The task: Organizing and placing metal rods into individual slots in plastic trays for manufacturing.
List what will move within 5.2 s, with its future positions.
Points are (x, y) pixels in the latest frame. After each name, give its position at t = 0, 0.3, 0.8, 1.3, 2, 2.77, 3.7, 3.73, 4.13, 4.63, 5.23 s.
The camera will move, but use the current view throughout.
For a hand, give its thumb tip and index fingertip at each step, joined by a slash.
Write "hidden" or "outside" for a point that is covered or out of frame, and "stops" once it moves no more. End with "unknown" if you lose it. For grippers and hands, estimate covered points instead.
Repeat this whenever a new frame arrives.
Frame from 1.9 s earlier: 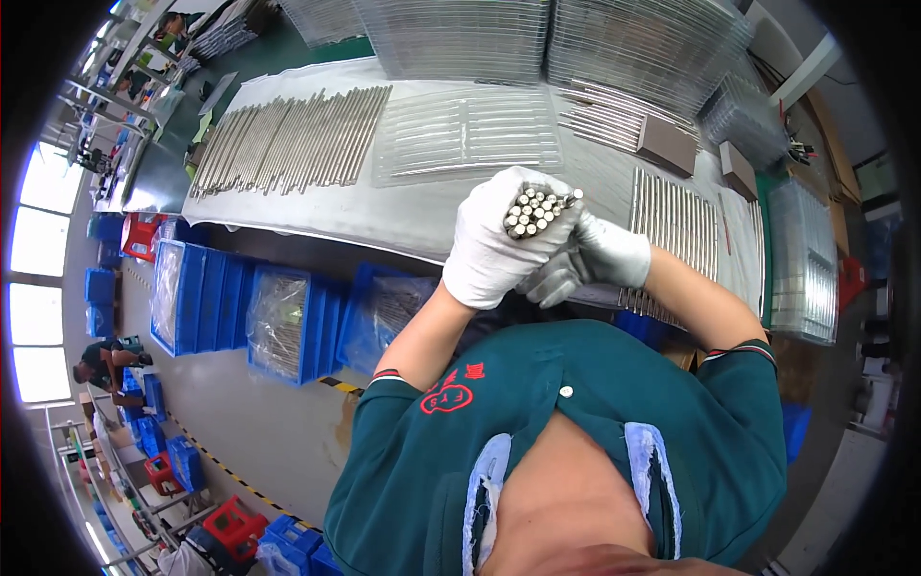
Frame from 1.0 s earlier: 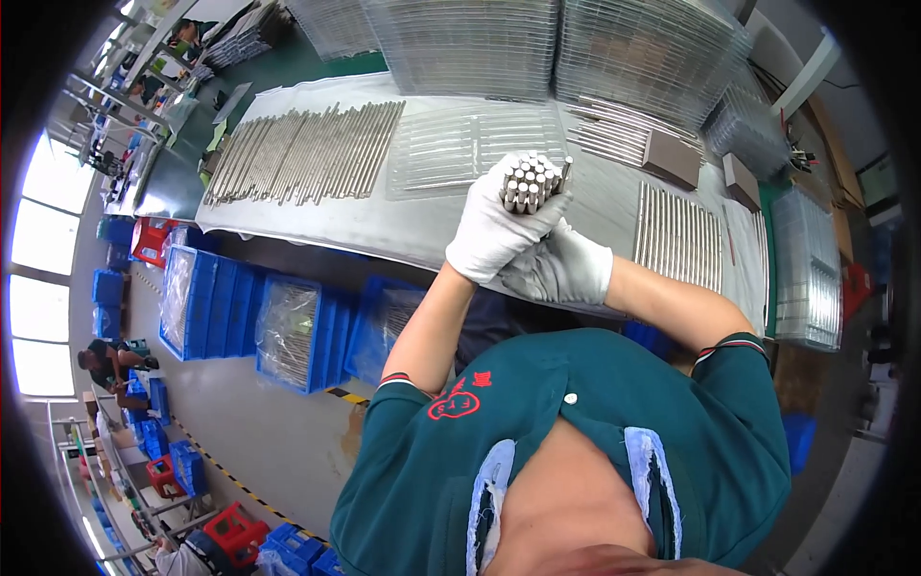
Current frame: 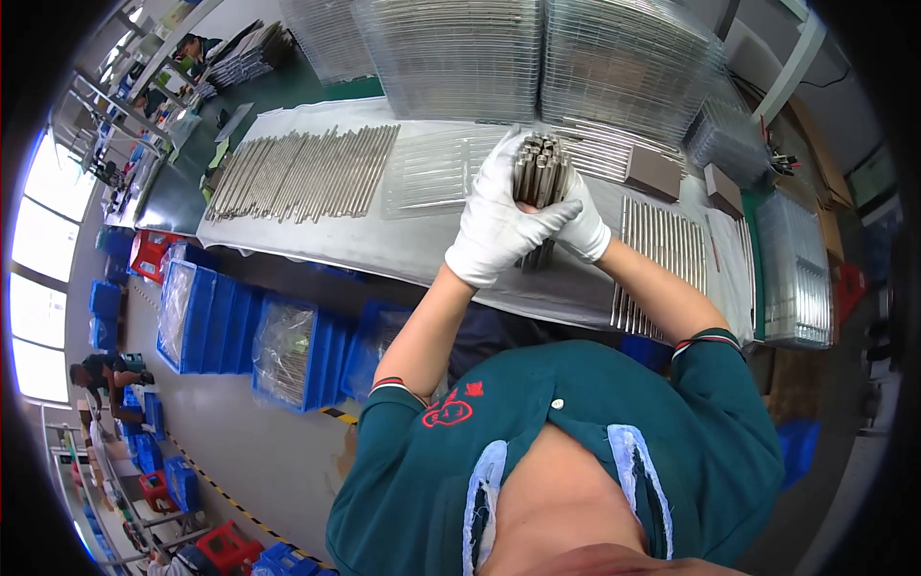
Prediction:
bundle of metal rods: (540, 194) (545, 209) (558, 268) (553, 260) (591, 269) (537, 194) (464, 226) (465, 227) (470, 232) stops
left hand: (576, 210)/(530, 137) (577, 230)/(563, 195) (571, 292)/(573, 248) (568, 292)/(571, 250) (579, 283)/(585, 250) (577, 219)/(517, 151) (450, 203)/(465, 194) (447, 204)/(464, 193) (461, 205)/(464, 199) (470, 212)/(470, 205) unknown
right hand: (515, 203)/(519, 166) (522, 283)/(500, 240) (540, 285)/(511, 246) (538, 288)/(514, 252) (613, 221)/(547, 307) (555, 282)/(544, 240) (491, 250)/(524, 225) (491, 246)/(525, 219) (499, 159)/(512, 147) (493, 179)/(497, 164) (485, 162)/(486, 149)

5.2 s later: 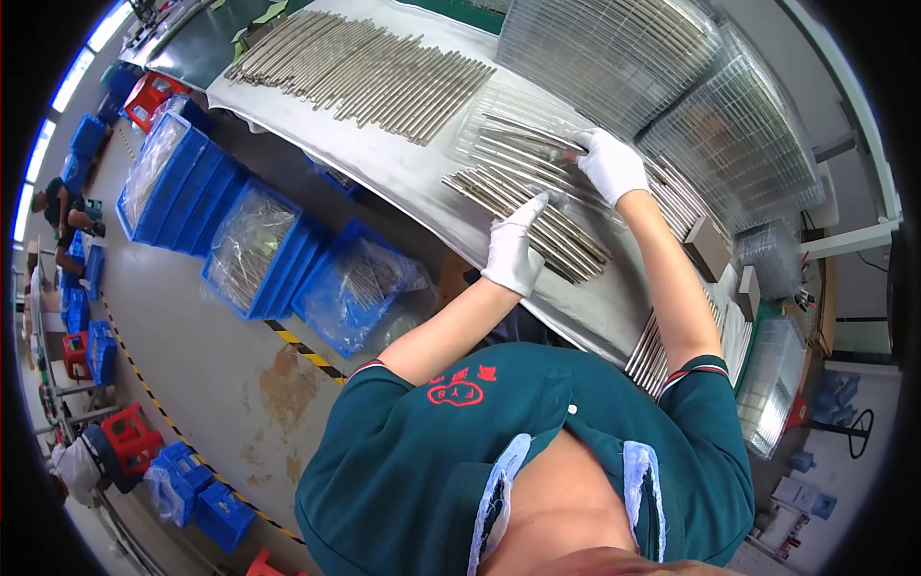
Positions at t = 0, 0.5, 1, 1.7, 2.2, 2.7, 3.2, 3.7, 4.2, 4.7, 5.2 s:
bundle of metal rods: (529, 223) (529, 222) (519, 223) (525, 218) (527, 220) (522, 223) (525, 219) (515, 213) (514, 206) (536, 199) (549, 193)
right hand: (569, 153)/(572, 140) (573, 141)/(573, 128) (553, 231)/(567, 215) (593, 131)/(600, 121) (572, 117)/(581, 104) (569, 211)/(581, 208) (581, 115)/(585, 111) (729, 290)/(744, 268) (742, 436)/(746, 439) (765, 421)/(761, 414) (770, 408)/(773, 412)

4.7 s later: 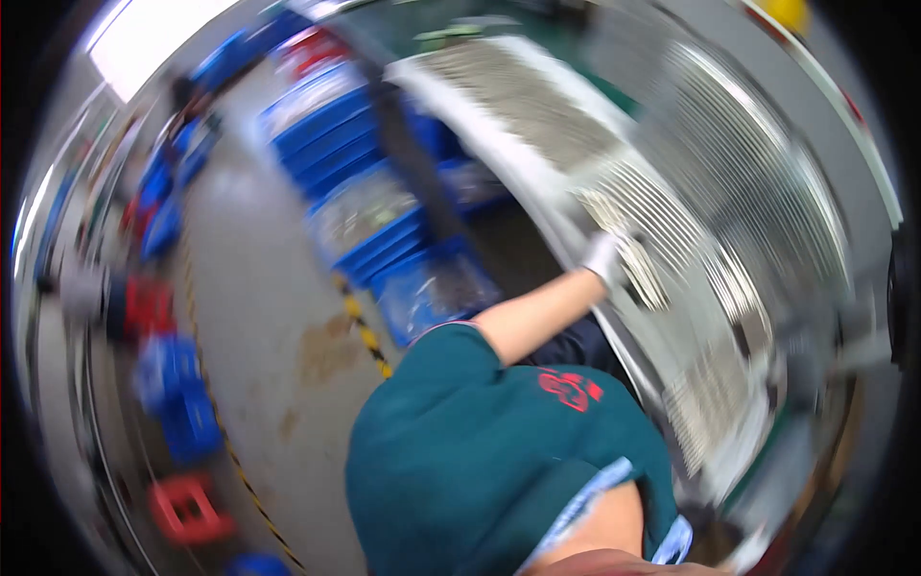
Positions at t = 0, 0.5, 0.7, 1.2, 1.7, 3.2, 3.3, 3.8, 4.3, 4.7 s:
right hand: (766, 518)/(763, 513) (768, 524)/(770, 529) (766, 518)/(769, 523) (785, 527)/(791, 531) (845, 407)/(850, 396) (654, 253)/(656, 233) (651, 250)/(656, 238) (633, 277)/(647, 277) (671, 241)/(684, 244) (667, 235)/(678, 235)

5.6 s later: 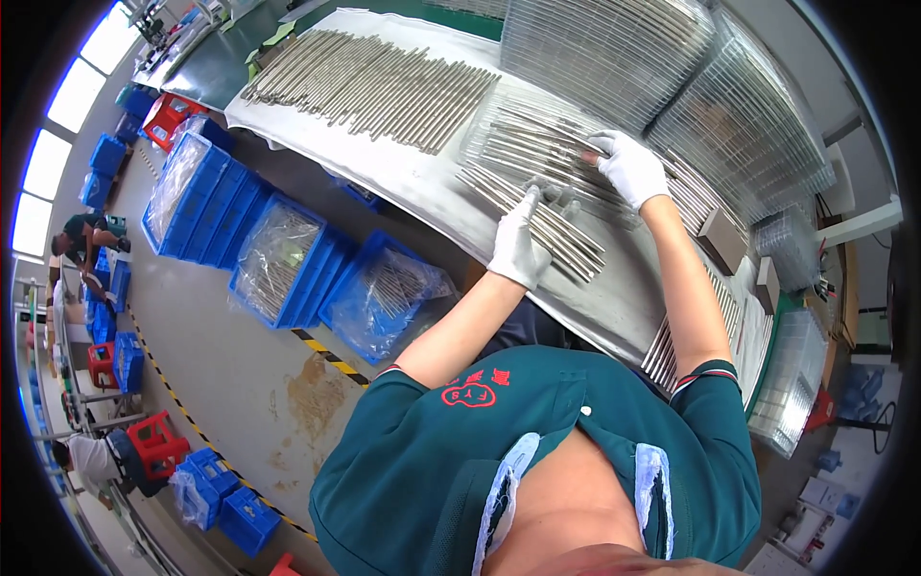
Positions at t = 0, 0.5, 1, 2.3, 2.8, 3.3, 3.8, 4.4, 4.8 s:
bundle of metal rods: (532, 223) (535, 223) (527, 217) (526, 225) (520, 217) (566, 110) (538, 214) (529, 218) (528, 218)
left hand: (533, 188)/(541, 182) (533, 187)/(541, 179) (521, 181)/(533, 167) (520, 182)/(542, 172) (507, 181)/(541, 172) (505, 176)/(555, 175) (507, 178)/(547, 172) (501, 168)/(528, 164) (497, 168)/(527, 167)
right hand: (587, 156)/(592, 143) (585, 145)/(592, 128) (562, 234)/(576, 234) (592, 138)/(599, 127) (558, 241)/(563, 250) (609, 118)/(611, 114) (587, 234)/(586, 210) (774, 426)/(777, 434) (768, 430)/(770, 434)

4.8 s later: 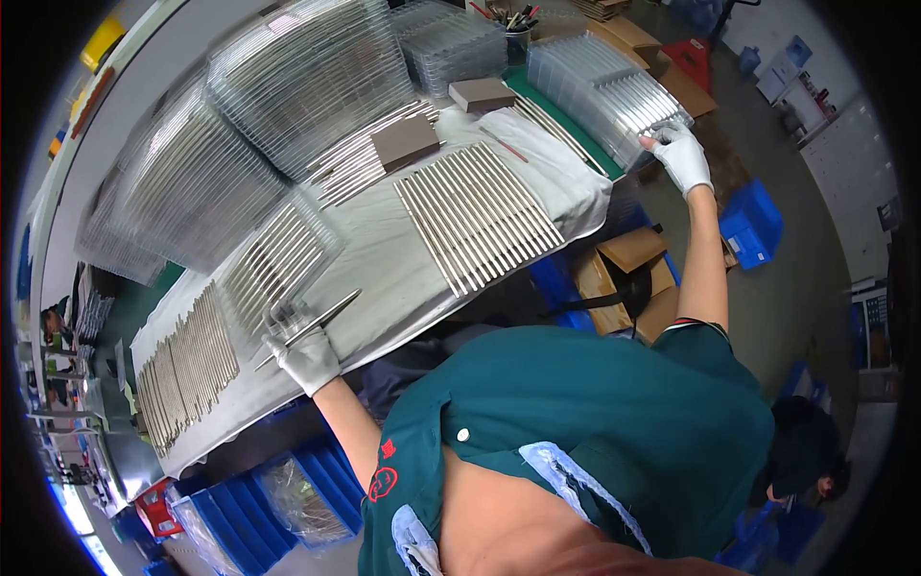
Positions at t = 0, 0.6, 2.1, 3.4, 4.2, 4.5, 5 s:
bundle of metal rods: (476, 216) (476, 216) (476, 216) (476, 216) (440, 246) (434, 250) (443, 263)
clear slotted plastic tray: (610, 94) (602, 42) (263, 278) (272, 272) stops
left hand: (262, 336)/(266, 314) (263, 334)/(267, 313) (272, 336)/(295, 337) (269, 326)/(276, 308) (401, 239)/(382, 211) (392, 205)/(382, 190) (399, 209)/(386, 202)
right hand: (643, 139)/(654, 136) (673, 49)/(677, 61) (297, 294)/(269, 282) (441, 233)/(412, 187) (416, 228)/(393, 200) (405, 203)/(389, 187) (405, 201)/(398, 191)

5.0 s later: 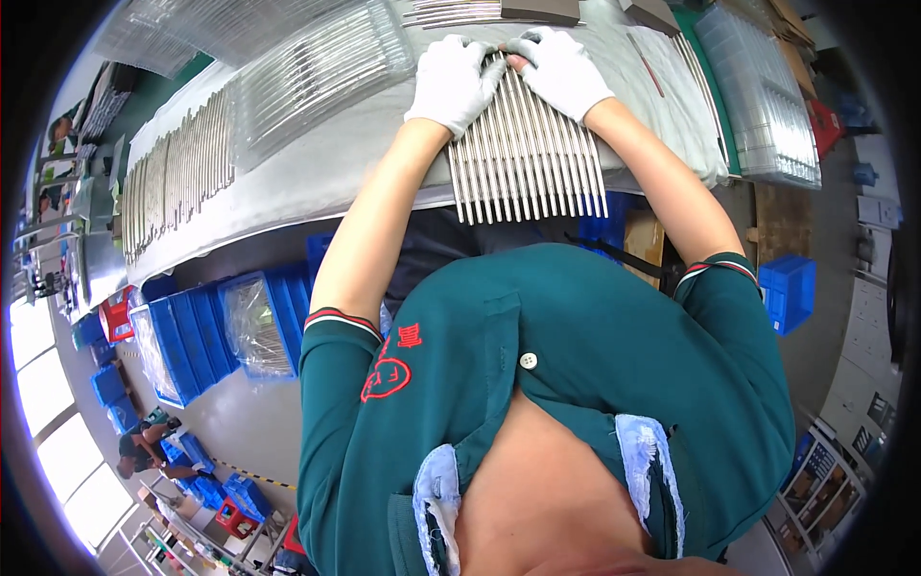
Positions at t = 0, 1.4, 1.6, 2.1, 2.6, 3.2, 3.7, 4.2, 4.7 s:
bundle of metal rods: (521, 141) (531, 86) (466, 0) (476, 25) (472, 59) (497, 107) (497, 104) (503, 117) (491, 62)
left hand: (504, 63)/(491, 49) (548, 88)/(553, 51) outside (530, 30)/(511, 7) (513, 73)/(486, 42) (525, 114)/(498, 75) (523, 105)/(500, 85) (529, 118)/(507, 86) (481, 96)/(496, 48)
right hand: (513, 59)/(508, 46) (546, 93)/(497, 56) (472, 4)/outside (454, 105)/(435, 64) (459, 138)/(426, 87) (471, 140)/(452, 117) (474, 143)/(452, 104) (518, 106)/(470, 153) outside

